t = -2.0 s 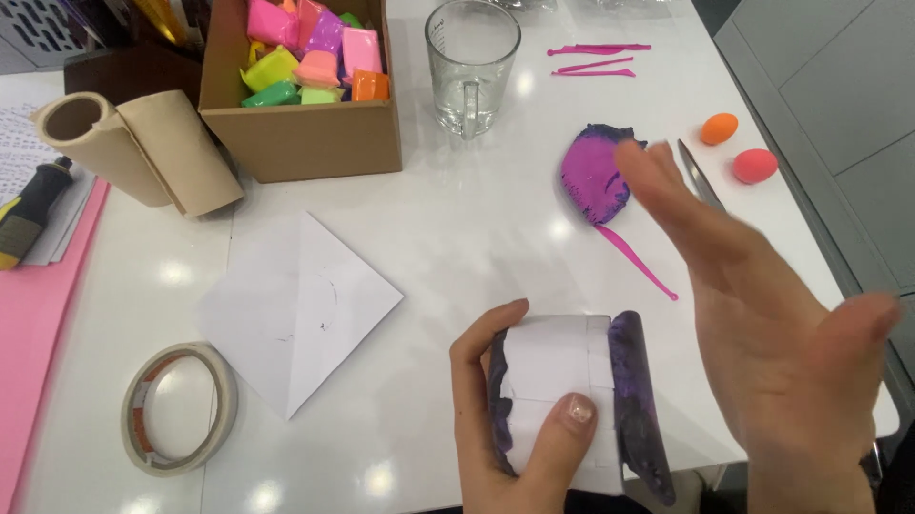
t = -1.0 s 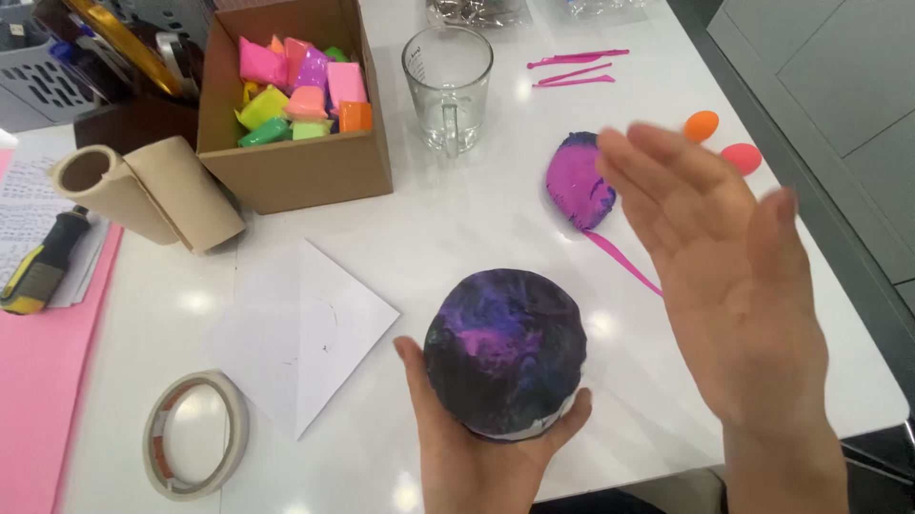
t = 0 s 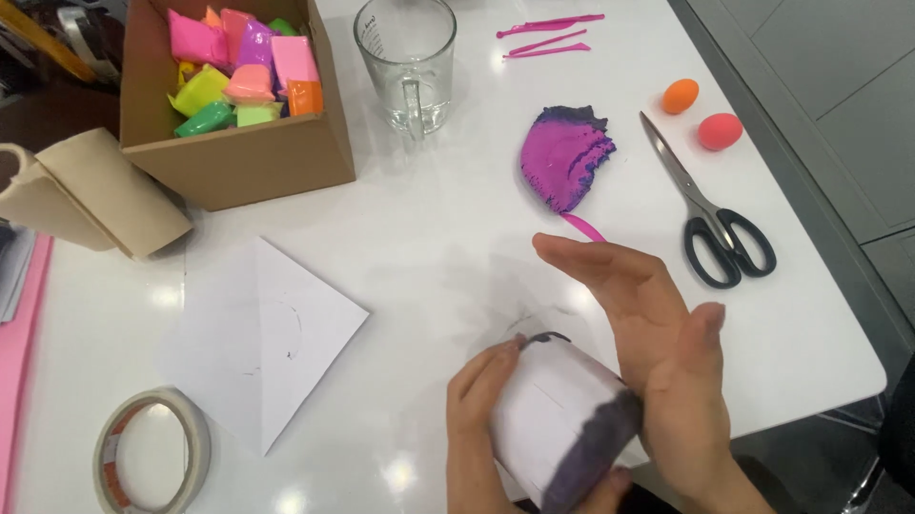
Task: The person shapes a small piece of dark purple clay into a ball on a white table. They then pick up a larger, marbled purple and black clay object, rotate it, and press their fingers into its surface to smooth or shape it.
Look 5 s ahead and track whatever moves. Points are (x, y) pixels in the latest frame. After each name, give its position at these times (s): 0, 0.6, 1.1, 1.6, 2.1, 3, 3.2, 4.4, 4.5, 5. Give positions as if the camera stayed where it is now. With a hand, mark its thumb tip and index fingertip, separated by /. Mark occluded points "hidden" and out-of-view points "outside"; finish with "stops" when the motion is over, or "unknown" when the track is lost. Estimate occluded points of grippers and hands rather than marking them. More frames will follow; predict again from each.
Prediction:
white cylinder capped with marbled purple-black clay: (562, 424) (566, 443) (616, 433) (609, 433) (556, 404) (505, 386) (501, 384) (487, 376) (501, 385) (497, 367)
left hand: (611, 453)/(511, 348) (573, 499)/(542, 350) (596, 469)/(620, 413) (589, 472)/(588, 368) (596, 458)/(484, 315) (567, 432)/(474, 318) (575, 433)/(435, 302) (564, 403)/(389, 327) (575, 412)/(392, 333) (562, 409)/(426, 297)
right hand: (716, 307)/(569, 259) (798, 344)/(634, 287) (833, 355)/(639, 300) (754, 295)/(595, 280) (584, 470)/(515, 302) (591, 509)/(555, 342) (586, 368)/(573, 344) (584, 501)/(558, 319) (605, 455)/(578, 296) (592, 458)/(537, 330)

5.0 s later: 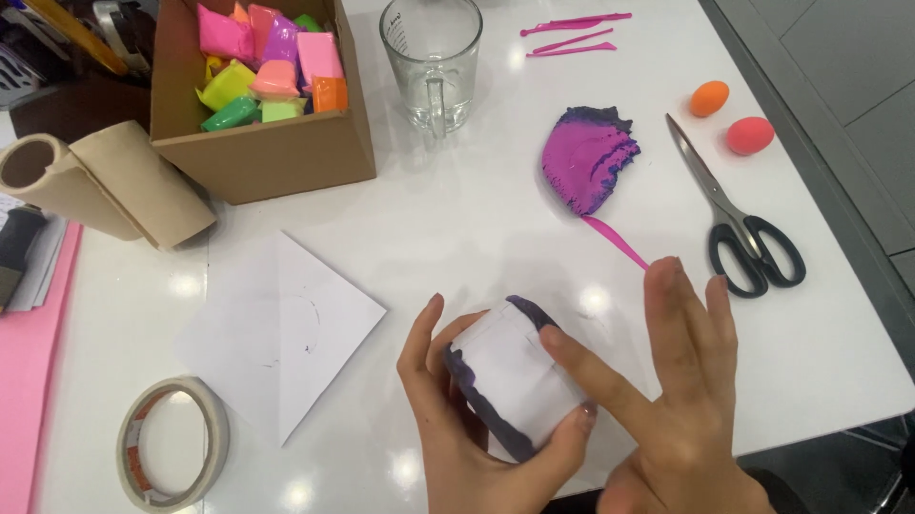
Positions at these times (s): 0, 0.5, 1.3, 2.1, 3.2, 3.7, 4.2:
white cylinder capped with marbled purple-black clay: (518, 376) (502, 361) (522, 386) (505, 363) (578, 379) (589, 391) (585, 385)
left hand: (583, 421)/(447, 302) (553, 382)/(479, 314) (489, 469)/(514, 363) (564, 411)/(479, 310) (613, 392)/(533, 285) (613, 400)/(551, 295) (606, 389)/(552, 297)
right hand: (615, 474)/(559, 340) (620, 507)/(558, 352) (725, 494)/(733, 355) (595, 501)/(569, 350) (645, 243)/(540, 257) (676, 225)/(556, 226) (637, 217)/(552, 191)

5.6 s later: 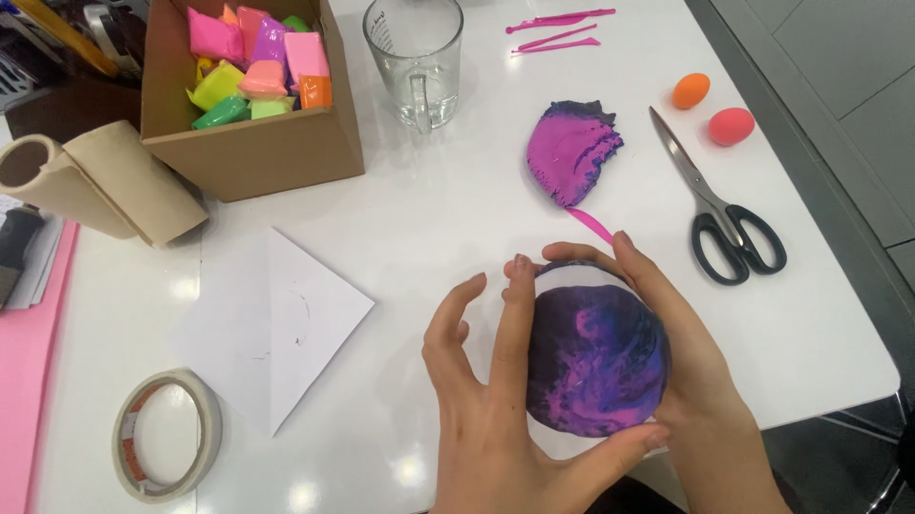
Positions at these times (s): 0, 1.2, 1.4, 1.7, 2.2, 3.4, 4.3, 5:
white cylinder capped with marbled purple-black clay: (596, 350) (499, 343) (494, 347) (507, 335) (490, 328) (517, 336) (570, 343) (596, 371)
left hand: (670, 439)/(517, 265) (548, 392)/(437, 288) (553, 392)/(436, 280) (558, 378)/(453, 279) (534, 346)/(462, 286) (507, 324)/(489, 289) (614, 302)/(591, 260) (650, 426)/(639, 343)
right hand: (616, 235)/(551, 254) (591, 469)/(591, 297) (558, 495)/(555, 325) (633, 336)/(594, 266) (577, 457)/(547, 327) (642, 480)/(589, 337) (621, 418)/(645, 270) (623, 392)/(604, 278)

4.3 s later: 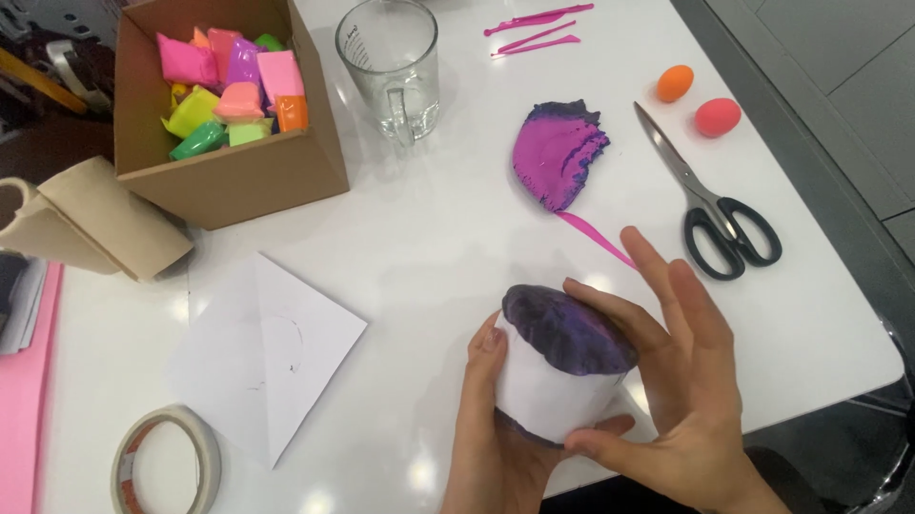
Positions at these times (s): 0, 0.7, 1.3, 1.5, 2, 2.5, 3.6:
white cylinder capped with marbled purple-black clay: (560, 364) (588, 393) (582, 412) (573, 409) (563, 412) (544, 414) (525, 386)
left hand: (601, 323)/(579, 272) (645, 451)/(632, 358) (631, 439)/(622, 383) (613, 425)/(591, 363) (591, 426)/(581, 351) (560, 418)/(561, 354) (554, 454)/(512, 335)
right hand: (616, 443)/(632, 285) (615, 416)/(590, 296) outside/(572, 410) (764, 495)/(592, 390) (737, 500)/(586, 382) outside/(575, 397) (750, 375)/(669, 247)

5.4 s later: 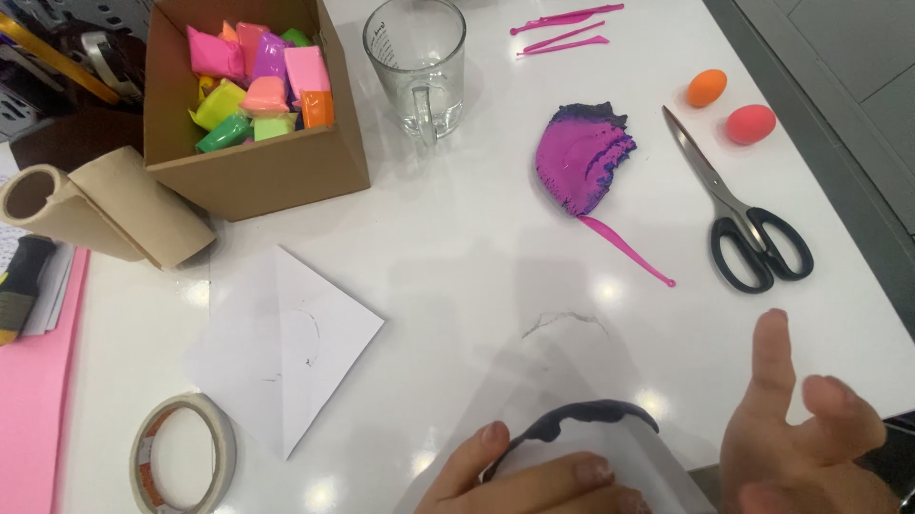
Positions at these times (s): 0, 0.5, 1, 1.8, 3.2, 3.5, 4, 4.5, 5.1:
white cylinder capped with marbled purple-black clay: (586, 471) (596, 485) (589, 476) (579, 475) (542, 406) (528, 401) (536, 385) (540, 376) (567, 376)
left hand: (601, 491)/(631, 483) (617, 460)/(612, 477) outside/(622, 469) (547, 500)/(542, 363) (609, 445)/(494, 337) (597, 436)/(475, 337) (584, 426)/(483, 328) (553, 404)/(478, 321) (536, 386)/(524, 324)
right hand: (744, 348)/(827, 401) (764, 329)/(787, 477) (694, 467)/(729, 401) (687, 400)/(775, 324) (619, 455)/(630, 409) (625, 465)/(627, 408) (683, 449)/(603, 378) outside/(580, 371) (624, 384)/(638, 368)

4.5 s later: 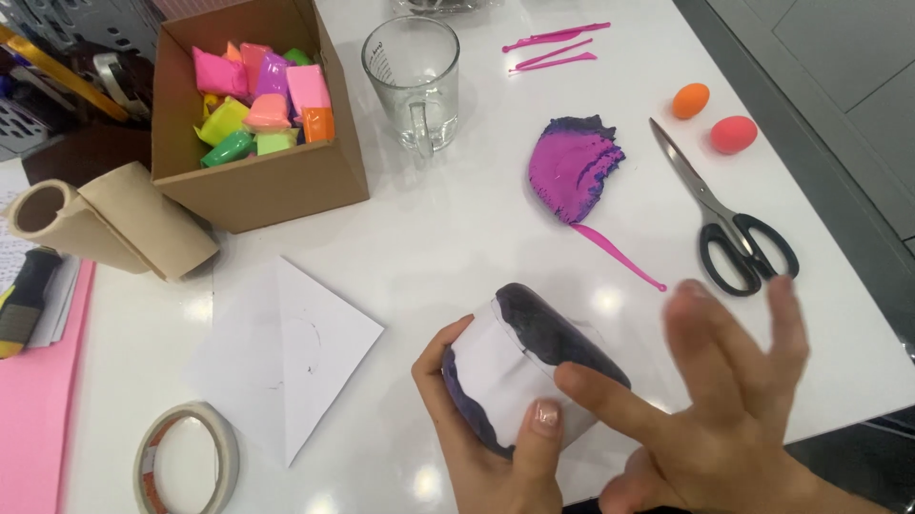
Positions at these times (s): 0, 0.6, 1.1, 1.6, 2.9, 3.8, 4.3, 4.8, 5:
white cylinder capped with marbled purple-black clay: (529, 371) (557, 374) (584, 406) (566, 404) (659, 301) (434, 329) (420, 337) stops
folded white paper: (284, 356) (284, 356) (284, 356) (284, 356) (297, 347) (446, 349) (442, 360) stops
left hand: (541, 398)/(470, 322) (527, 384)/(516, 326) (544, 459)/(508, 334) (590, 423)/(536, 342) (387, 385)/(344, 337) (468, 402)/(368, 341) (465, 403)/(360, 343) (470, 400)/(365, 342) (472, 400)/(364, 341)
right hand: (618, 508)/(567, 367) (612, 381)/(623, 364) (678, 444)/(712, 284) (868, 372)/(648, 197) (759, 241)/(620, 241) (454, 387)/(418, 233) (367, 332)/(366, 196) (313, 330)/(292, 253) (308, 227)/(305, 185)

